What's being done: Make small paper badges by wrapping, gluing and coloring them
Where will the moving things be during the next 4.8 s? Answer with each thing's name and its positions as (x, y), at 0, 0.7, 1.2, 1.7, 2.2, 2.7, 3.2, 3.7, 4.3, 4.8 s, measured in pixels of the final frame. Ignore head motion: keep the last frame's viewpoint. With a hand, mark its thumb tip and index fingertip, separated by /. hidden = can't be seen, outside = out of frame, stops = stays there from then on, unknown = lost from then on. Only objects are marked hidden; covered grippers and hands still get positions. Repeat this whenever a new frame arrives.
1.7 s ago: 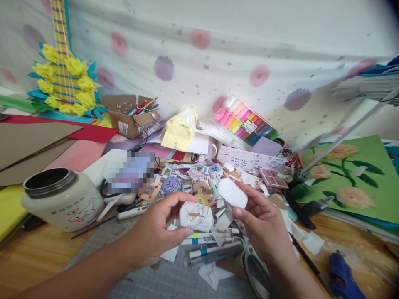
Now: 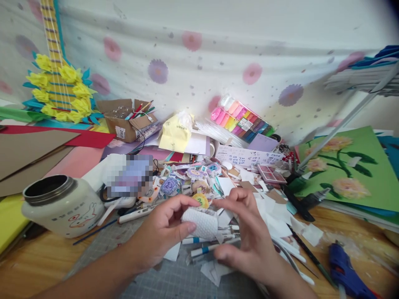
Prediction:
white paper-wrapped cardboard badge base: (201, 215) (200, 213) hidden hidden hidden hidden (202, 213) (205, 237) (205, 238) (204, 250)
white textured oval paper piece: (201, 222) (200, 221) (199, 215) (204, 212) (201, 205) (198, 212) (201, 217) (204, 240) (205, 240) (204, 253)
left hand: (197, 223)/(198, 207) (197, 221)/(192, 216) (197, 209)/(189, 217) (203, 213)/(203, 215) (202, 209)/(200, 216) (197, 207)/(194, 211) (198, 213)/(194, 216) (199, 241)/(206, 236) (199, 243)/(208, 230) (199, 245)/(212, 234)
right hand: (216, 246)/(216, 205) (206, 220)/(210, 226) (208, 208)/(208, 223) (221, 197)/(220, 210) (206, 214)/(210, 219) (200, 224)/(209, 229) (197, 227)/(209, 236) (212, 250)/(208, 231) (208, 248)/(206, 229) (210, 257)/(204, 240)

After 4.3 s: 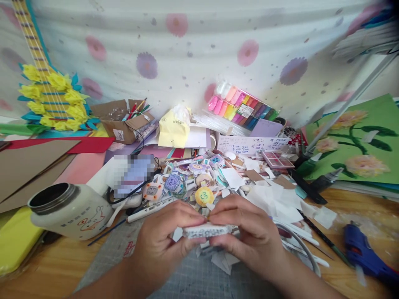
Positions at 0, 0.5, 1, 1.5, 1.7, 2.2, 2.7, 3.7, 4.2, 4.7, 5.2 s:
white paper-wrapped cardboard badge base: (209, 233) (207, 245) (211, 226) (205, 218) (194, 202) (197, 205) (196, 203) hidden hidden (200, 198) (206, 210)
white textured oval paper piece: (209, 235) (207, 249) (211, 230) (205, 227) (197, 212) (193, 202) (191, 208) (197, 222) (203, 212) (205, 201) (206, 215)
left hand: (204, 238)/(210, 224) (204, 239)/(215, 229) (204, 234)/(206, 222) (200, 223)/(195, 229) (192, 207)/(189, 212) (192, 198)/(191, 192) (196, 202)/(193, 194) (201, 213)/(199, 220) (209, 222)/(198, 198) (213, 223)/(209, 207) (204, 218)/(202, 223)
right hand: (212, 243)/(208, 224) (214, 251)/(206, 236) (217, 232)/(214, 225) (214, 232)/(218, 225) (221, 229)/(233, 224) (222, 203)/(222, 219) (214, 208)/(224, 219) (206, 214)/(208, 222) (214, 199)/(214, 212) (211, 206)/(212, 220) (214, 215)/(210, 213)

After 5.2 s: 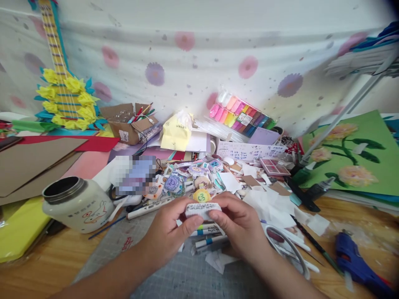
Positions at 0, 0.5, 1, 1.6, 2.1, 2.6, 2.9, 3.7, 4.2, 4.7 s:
white paper-wrapped cardboard badge base: (203, 208) (206, 202) (216, 196) (235, 182) (236, 184) (236, 187) (239, 187) (217, 188) (202, 177) (192, 171)
white textured oval paper piece: (203, 213) (206, 210) (217, 193) (235, 181) (237, 182) (236, 186) (239, 185) (217, 187) (202, 177) (192, 170)
left hand: (200, 215)/(198, 221) (199, 219)/(195, 207) (196, 206)/(193, 209) (192, 220)/(190, 227) (178, 213)/(177, 217) (219, 193)/(216, 193) (203, 184)/(202, 192) (210, 189)/(208, 198) (199, 181)/(202, 178) (189, 173)/(190, 173)
right hand: (210, 212)/(206, 211) (213, 209)/(211, 203) (227, 189)/(225, 195) (238, 185)/(240, 182) (244, 187)/(246, 185) (244, 188)/(247, 187) (247, 186)/(246, 183) (205, 217)/(206, 202) (231, 191)/(234, 197) (235, 199)/(231, 195)

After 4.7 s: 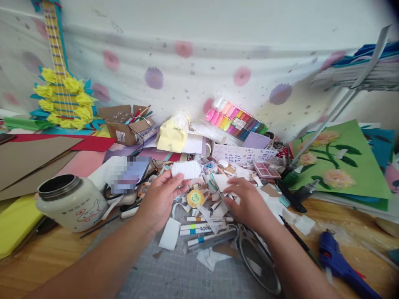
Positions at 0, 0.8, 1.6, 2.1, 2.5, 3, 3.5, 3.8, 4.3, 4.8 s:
white paper-wrapped cardboard badge base: (186, 171) (193, 179) (242, 242) (242, 246) (242, 246) (242, 246) (242, 246) (242, 246) (242, 246) (241, 252)
white textured oval paper piece: (186, 170) (193, 178) (242, 241) (242, 245) (242, 245) (242, 245) (242, 245) (242, 245) (242, 245) (241, 251)
narrow white paper strip: (208, 219) (208, 219) (207, 205) (207, 196) (205, 198) (205, 208) (208, 211) (214, 209) (201, 183) (198, 189)
left hand: (184, 173)/(185, 173) (189, 180)/(192, 178) (238, 245)/(235, 254) (214, 191)/(214, 197) (202, 184)/(203, 187) (204, 193)/(207, 192) (209, 199)/(210, 205) (214, 209)/(207, 217) (202, 188)/(201, 190) (203, 190)/(200, 195)
right hand: (227, 199)/(224, 195) (217, 197)/(217, 198) (226, 195)/(225, 171) (212, 211)/(212, 182) (210, 204)/(209, 201) (213, 204)/(218, 216) (220, 206)/(227, 214) (217, 202)/(219, 205) (233, 193)/(229, 190) (242, 266)/(228, 242)

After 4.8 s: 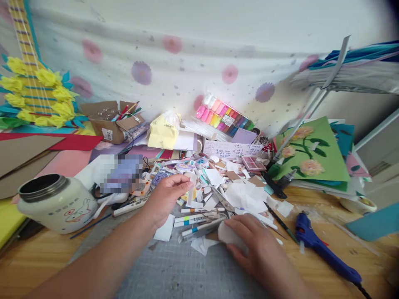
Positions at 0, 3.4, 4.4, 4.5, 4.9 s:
white paper-wrapped cardboard badge base: (231, 235) hidden (211, 270) stops
white textured oval paper piece: (231, 233) hidden (211, 269) stops
narrow white paper strip: (191, 183) (191, 193) (194, 190) (194, 193) (198, 199)
gray-handled scissors: (228, 208) (214, 210) (252, 218) stops
left hand: (196, 182)/(193, 188) (184, 177)/(181, 191) (189, 179)/(188, 184) stops
right hand: (232, 247)/(220, 229) (219, 226)/(209, 211) (195, 202)/(200, 211) (197, 203)/(202, 212) (206, 215)/(215, 225)

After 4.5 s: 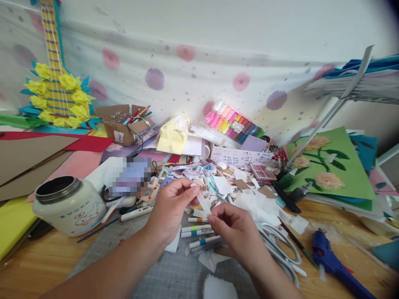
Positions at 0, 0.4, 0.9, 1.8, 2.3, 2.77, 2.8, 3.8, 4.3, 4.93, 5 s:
white paper-wrapped cardboard badge base: (219, 289) (219, 289) (219, 289) outside (222, 237) (217, 239) (218, 239) (203, 206) (202, 202) (202, 206) (202, 206)
white textured oval paper piece: (219, 288) (219, 288) (219, 288) outside (222, 234) (217, 237) (218, 237) (203, 203) (202, 200) (202, 203) (202, 204)
narrow white paper strip: (204, 203) (208, 210) (230, 230) (252, 257) (246, 229) (229, 231) (229, 231) (212, 189) hidden hidden hidden
blue hot glue gun: (329, 259) (329, 259) (329, 259) (329, 259) (329, 259) (329, 259) (329, 259) (346, 238) (255, 219) (251, 222) (253, 223)
left hand: (200, 188)/(199, 193) (199, 189)/(200, 194) (221, 207)/(220, 214) outside (221, 243)/(225, 240) (218, 239)/(221, 236) (218, 239)/(222, 237) (207, 205)/(203, 199) (204, 206)/(203, 199) stops
right hand: (208, 216)/(212, 225) (218, 229)/(227, 241) (252, 244)/(240, 230) (264, 267)/(260, 269) (257, 232)/(252, 238) (239, 227)/(237, 232) (238, 226)/(236, 232) (324, 239)/(317, 232) (248, 229)/(240, 229) (241, 233)/(238, 218) (241, 232)/(240, 215)

